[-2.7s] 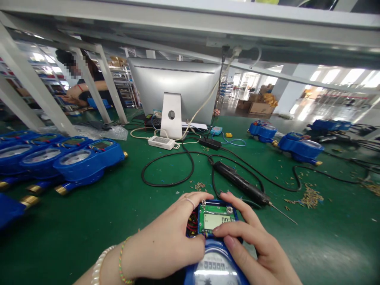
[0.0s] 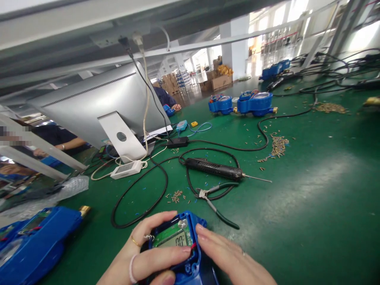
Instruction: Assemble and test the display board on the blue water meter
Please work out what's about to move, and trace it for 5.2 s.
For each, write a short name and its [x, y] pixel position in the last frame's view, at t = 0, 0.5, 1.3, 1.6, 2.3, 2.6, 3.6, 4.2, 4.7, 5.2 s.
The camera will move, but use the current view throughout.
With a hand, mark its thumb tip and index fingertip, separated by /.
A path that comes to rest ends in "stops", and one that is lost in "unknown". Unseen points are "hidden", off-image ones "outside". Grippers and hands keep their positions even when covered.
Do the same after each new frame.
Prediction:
blue water meter with open display board: hidden hidden [181, 281] outside outside outside outside outside outside outside

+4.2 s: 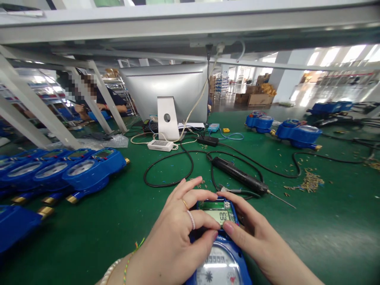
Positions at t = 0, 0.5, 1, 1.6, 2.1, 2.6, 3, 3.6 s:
blue water meter with open display board: [216, 242] [212, 245] [213, 245] [215, 245] [212, 245] [210, 241] [210, 240] [212, 234]
left hand: [207, 226]/[223, 233] [208, 230]/[221, 233] [201, 228]/[219, 226] [201, 226]/[214, 232] [185, 219]/[192, 195] [185, 224]/[189, 202] [186, 215]/[183, 221] [218, 237]/[216, 197]

